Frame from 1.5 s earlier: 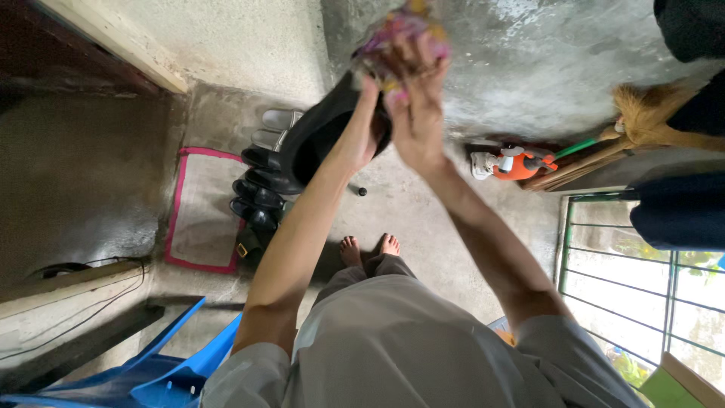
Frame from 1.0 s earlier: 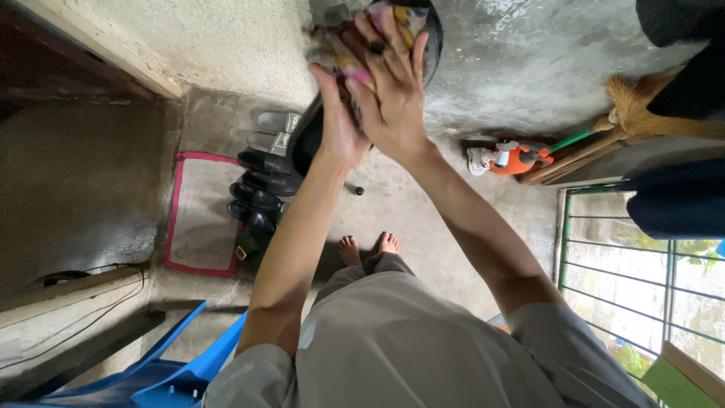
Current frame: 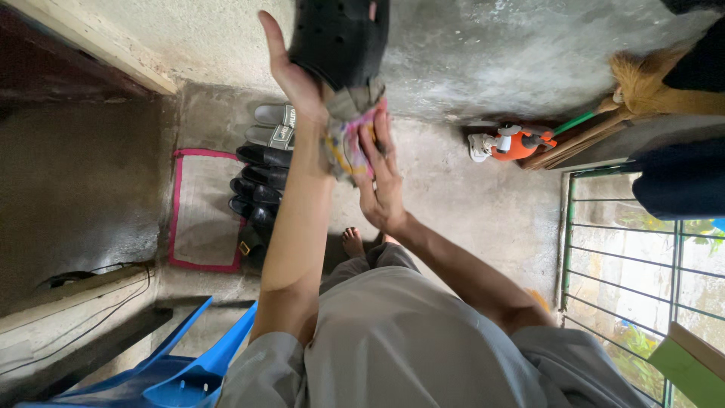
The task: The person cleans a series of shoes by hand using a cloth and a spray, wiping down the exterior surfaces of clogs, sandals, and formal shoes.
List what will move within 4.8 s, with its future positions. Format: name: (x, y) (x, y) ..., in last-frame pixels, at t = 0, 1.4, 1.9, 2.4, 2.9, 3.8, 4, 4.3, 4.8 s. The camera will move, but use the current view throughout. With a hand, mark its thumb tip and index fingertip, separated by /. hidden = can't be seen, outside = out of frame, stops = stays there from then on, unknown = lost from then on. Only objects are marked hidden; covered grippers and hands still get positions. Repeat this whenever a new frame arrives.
black perforated clog: (338, 51) (335, 106) (379, 108) (376, 101) (373, 147) (408, 136) (415, 126) stops
multicolored cleaning cloth: (353, 130) (356, 64) (418, 65) (385, 123) (421, 149) (430, 157) (428, 157) (429, 157) (421, 148)
left hand: (261, 18)/outside (323, 100)/(349, 62) (355, 113)/(396, 105) (313, 106)/(366, 102) (356, 152)/(365, 153) (388, 137)/(394, 138) (394, 126)/(397, 129) (399, 124)/(401, 127) (391, 126)/(395, 132)
right hand: (364, 165)/(369, 127) (357, 89)/(348, 54) (422, 32)/(419, 42) (367, 148)/(364, 117) (438, 143)/(428, 142) (441, 146)/(432, 148) (438, 147)/(429, 149) (439, 148)/(430, 150) (430, 138)/(423, 141)

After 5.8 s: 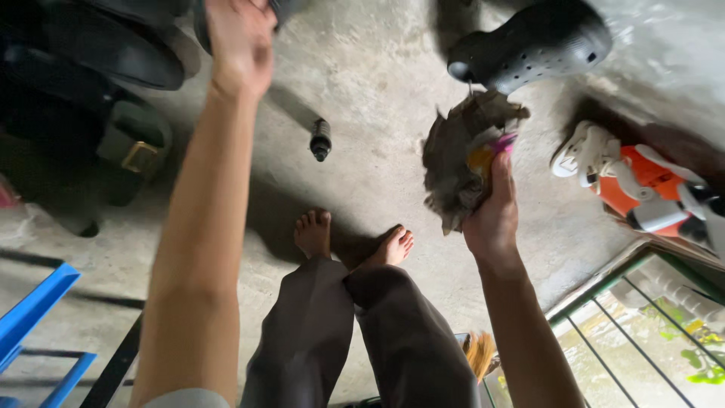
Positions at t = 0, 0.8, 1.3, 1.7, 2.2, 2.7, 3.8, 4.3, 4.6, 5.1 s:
multicolored cleaning cloth: (469, 156) outside hidden hidden hidden hidden hidden hidden hidden hidden
right hand: (504, 154)/(480, 132) outside unknown

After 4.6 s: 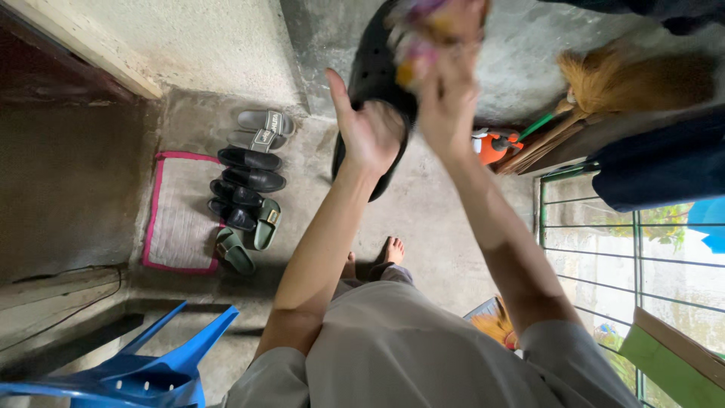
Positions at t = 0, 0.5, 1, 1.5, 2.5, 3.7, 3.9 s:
black perforated clog: (379, 79) (366, 111) (373, 131) (373, 122) (372, 123) (425, 130) (361, 121)
multicolored cleaning cloth: (431, 36) (393, 73) (422, 69) (432, 67) (434, 71) (358, 116) (382, 107)
left hand: (327, 75)/(405, 55) (350, 103)/(400, 78) (400, 154)/(412, 134) (374, 157)/(399, 119) (432, 173)/(427, 119) (452, 159)/(453, 143) (427, 157)/(427, 140)
right hand: (421, 67)/(420, 44) (381, 116)/(374, 93) (420, 75)/(415, 55) (431, 92)/(438, 49) (445, 88)/(445, 57) (349, 161)/(332, 131) (394, 127)/(384, 98)

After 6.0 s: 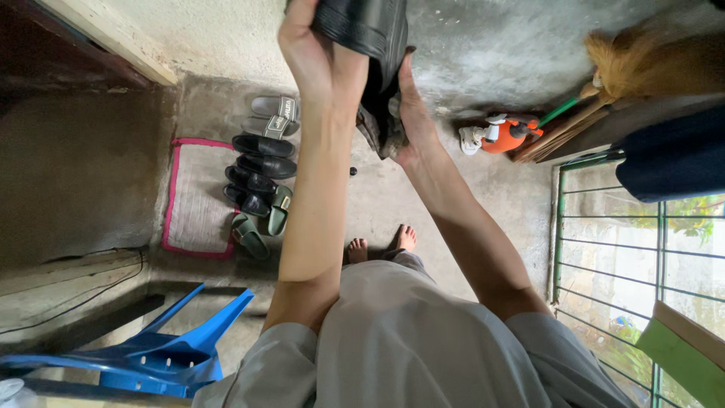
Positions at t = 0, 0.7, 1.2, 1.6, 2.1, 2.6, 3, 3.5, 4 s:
black perforated clog: (372, 45) (347, 67) (360, 85) (393, 66) (355, 77) (349, 106) (354, 103) (343, 93) (385, 88)
multicolored cleaning cloth: (383, 127) (409, 46) (379, 67) (357, 82) (529, 39) (375, 64) (436, 52) (386, 54) (456, 75)
left hand: outside (352, 78)/(402, 33) (441, 126)/(424, 83) (420, 121)/(415, 102) (400, 102)/(399, 85) (409, 131)/(404, 93) (397, 119)/(396, 88) (330, 79)/(382, 54) (370, 81)/(394, 71)
right hand: (410, 59)/(365, 62) (385, 92)/(383, 36) unknown

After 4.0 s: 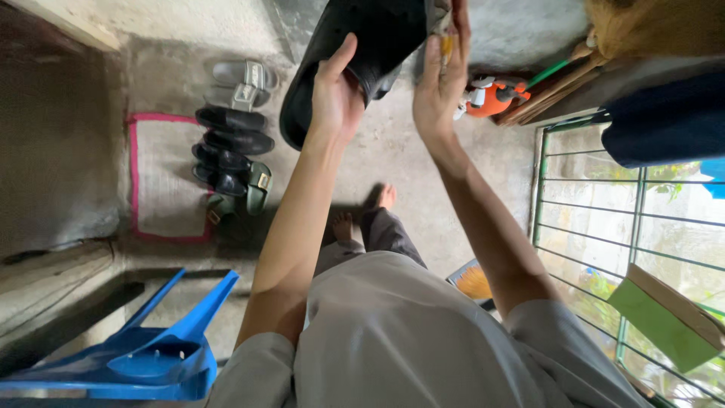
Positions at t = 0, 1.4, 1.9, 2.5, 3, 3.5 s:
black perforated clog: (360, 45) (352, 78) (356, 75) (362, 77) stops
multicolored cleaning cloth: (442, 28) (387, 124) (385, 122) (348, 138) (328, 162) (312, 171)
green buckle sandal: (257, 187) (257, 187) (257, 187) (257, 187) (277, 178) (271, 186)
left hand: (342, 36)/(370, 23) (347, 90)/(347, 87) (346, 83)/(349, 84) (316, 166)/(326, 170) (293, 176)/(288, 174) (269, 193)/(266, 196)
right hand: (430, 35)/(443, 1) (399, 115)/(393, 119) (397, 113)/(391, 117) (353, 123)/(353, 128) (328, 149)/(328, 152) (309, 162)/(313, 163)

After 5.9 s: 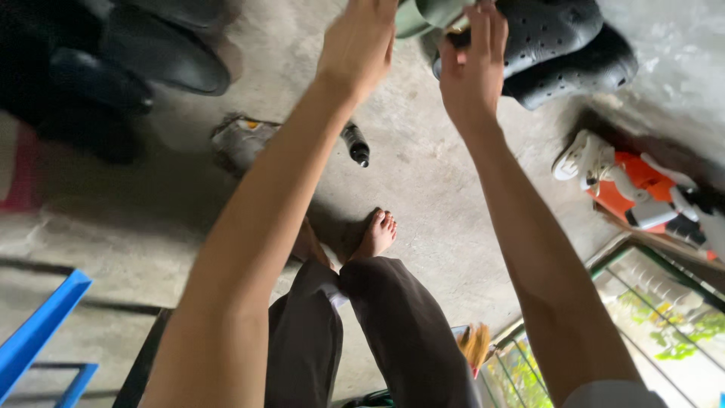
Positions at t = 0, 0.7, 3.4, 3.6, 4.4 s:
green buckle sandal: (410, 16) outside stops
left hand: (394, 18)/outside (181, 151)/(172, 131) unknown
right hand: (447, 44)/(464, 11) (319, 124)/(320, 110) outside (279, 11)/outside (302, 186)/(316, 185)

